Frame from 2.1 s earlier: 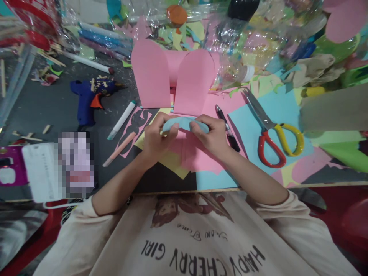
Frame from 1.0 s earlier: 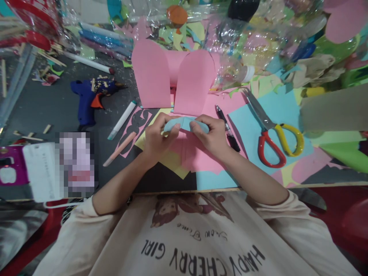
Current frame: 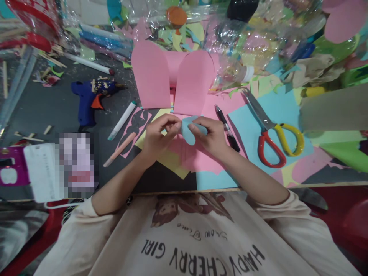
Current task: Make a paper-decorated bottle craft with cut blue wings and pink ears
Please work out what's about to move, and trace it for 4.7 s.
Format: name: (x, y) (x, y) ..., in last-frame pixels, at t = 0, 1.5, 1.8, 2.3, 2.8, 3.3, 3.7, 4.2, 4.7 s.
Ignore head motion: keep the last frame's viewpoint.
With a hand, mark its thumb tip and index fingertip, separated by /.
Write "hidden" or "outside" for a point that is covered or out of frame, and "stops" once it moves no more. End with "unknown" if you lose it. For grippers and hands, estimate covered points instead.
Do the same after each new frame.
light blue rounded paper wing piece: (188, 127) (177, 128) (183, 135) (183, 134) (183, 131) (185, 135) (185, 137) stops
left hand: (182, 124)/(180, 128) (177, 120)/(172, 125) (187, 130)/(180, 133) (185, 129)/(180, 133) (184, 126)/(178, 130) (180, 127)/(176, 132) (180, 129)/(178, 134) (180, 129)/(177, 134) (187, 132)/(180, 136)
right hand: (188, 124)/(190, 136) (181, 136)/(192, 142) (184, 128)/(189, 134) (184, 127)/(187, 132) (187, 122)/(189, 128) (185, 125)/(187, 126) (184, 128)/(184, 129) (183, 130)/(183, 132) (182, 129)/(186, 133)

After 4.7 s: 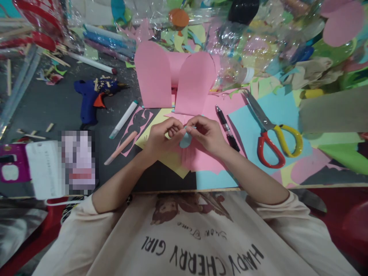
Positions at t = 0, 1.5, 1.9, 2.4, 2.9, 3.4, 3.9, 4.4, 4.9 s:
light blue rounded paper wing piece: (185, 138) (184, 136) (185, 136) (183, 132) (186, 127) (186, 130) (180, 130) (186, 133) (184, 125)
left hand: (188, 131)/(180, 136) (186, 128)/(181, 132) (184, 127)/(178, 134) (178, 123)/(177, 129) (184, 131)/(185, 121) (183, 128)/(185, 124) (182, 122)/(181, 123) (188, 130)/(183, 128) (181, 124)/(176, 127)
right hand: (183, 128)/(186, 132) (184, 127)/(188, 131) (185, 126)/(189, 131) (182, 131)/(188, 137) (184, 127)/(192, 134) (187, 128)/(194, 135) (190, 124)/(190, 133) (184, 128)/(187, 130) (181, 130)/(191, 133)

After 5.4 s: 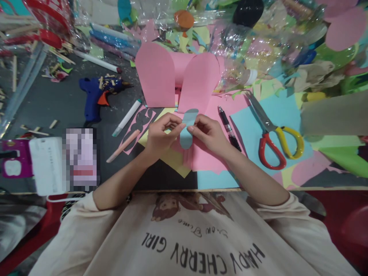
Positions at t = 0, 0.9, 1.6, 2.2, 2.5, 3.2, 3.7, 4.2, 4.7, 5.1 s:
light blue rounded paper wing piece: (188, 127) (187, 125) (188, 125) (189, 126) (188, 126) (184, 120) (190, 130) (186, 129) (184, 122) (185, 121)
left hand: (184, 125)/(180, 128) (184, 124)/(180, 132) (187, 128)/(180, 134) (185, 127)/(179, 134) (186, 129)/(179, 135) (183, 123)/(175, 129) (193, 131)/(179, 119) (193, 129)/(178, 115) (181, 125)/(175, 111) (179, 120)/(184, 122)
right hand: (186, 128)/(194, 132) (189, 126)/(197, 135) (186, 127)/(197, 134) (191, 124)/(197, 133) (189, 128)/(195, 133) (191, 123)/(194, 130) (189, 130)/(188, 124) (188, 130)/(185, 123) (185, 133)/(190, 119) (187, 130)/(193, 117)

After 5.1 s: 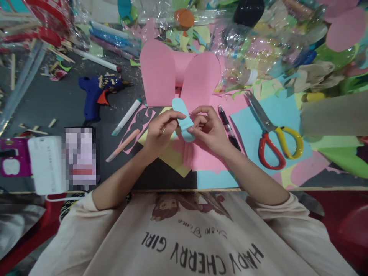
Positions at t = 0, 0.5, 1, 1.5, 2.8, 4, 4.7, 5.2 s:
light blue rounded paper wing piece: (185, 120) (186, 123) (186, 122) (189, 129) (191, 129) (188, 124) stops
left hand: (179, 120)/(184, 121) (187, 127)/(189, 124) (186, 125)/(185, 125) (193, 130)/(184, 124) (194, 132)/(177, 142) (188, 126)/(175, 138) (188, 127)/(179, 140) (194, 134)/(177, 144)
right hand: (187, 130)/(193, 116) (188, 128)/(191, 124) (194, 123)/(194, 124) (190, 124)/(194, 129) (200, 116)/(203, 132) (189, 126)/(196, 133) (188, 127)/(197, 131) (190, 125)/(195, 128)

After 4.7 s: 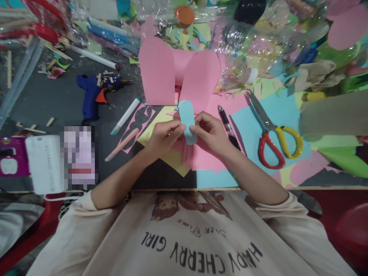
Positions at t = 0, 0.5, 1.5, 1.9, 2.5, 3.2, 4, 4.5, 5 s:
light blue rounded paper wing piece: (188, 123) (188, 123) (194, 121) (199, 124) (196, 123) (201, 125) (197, 118) (188, 124) (191, 118)
left hand: (188, 126)/(179, 140) (194, 133)/(176, 144) (192, 133)/(181, 142) (192, 137)/(199, 119) (192, 134)/(200, 117) (196, 139)/(201, 121) (192, 131)/(188, 127) (187, 130)/(182, 133) (186, 129)/(180, 127)
right hand: (188, 126)/(197, 130) (190, 124)/(195, 127) (197, 117)/(197, 123) (195, 121)/(197, 123) (196, 120)/(197, 124) (195, 120)/(196, 122) (196, 120)/(198, 120) (188, 130)/(191, 128) (191, 125)/(190, 126)

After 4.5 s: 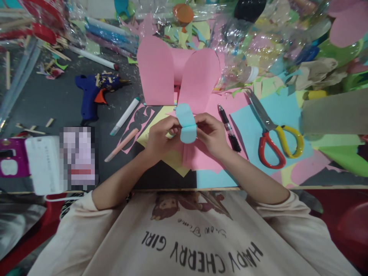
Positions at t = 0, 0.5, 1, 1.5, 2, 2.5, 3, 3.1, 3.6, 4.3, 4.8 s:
light blue rounded paper wing piece: (187, 124) (191, 118) (193, 122) (195, 128) (196, 126) (198, 126) (197, 127) (197, 129) (200, 130) (186, 121) (186, 121)
left hand: (186, 130)/(181, 133) (185, 129)/(179, 127) (192, 137)/(200, 127) (186, 131)/(196, 123) (190, 137)/(201, 123) (194, 140)/(201, 120) (191, 137)/(201, 118) (191, 138)/(202, 119) (189, 137)/(201, 120) (186, 129)/(183, 125) (187, 127)/(185, 128)
right hand: (188, 130)/(190, 128) (190, 126)/(190, 126) (191, 124)/(189, 125) (189, 129)/(190, 131) (193, 126)/(194, 127) (191, 125)/(194, 123) (193, 124)/(194, 127) (192, 124)/(194, 130) (195, 120)/(194, 130) (193, 124)/(188, 124) (189, 127)/(192, 126)

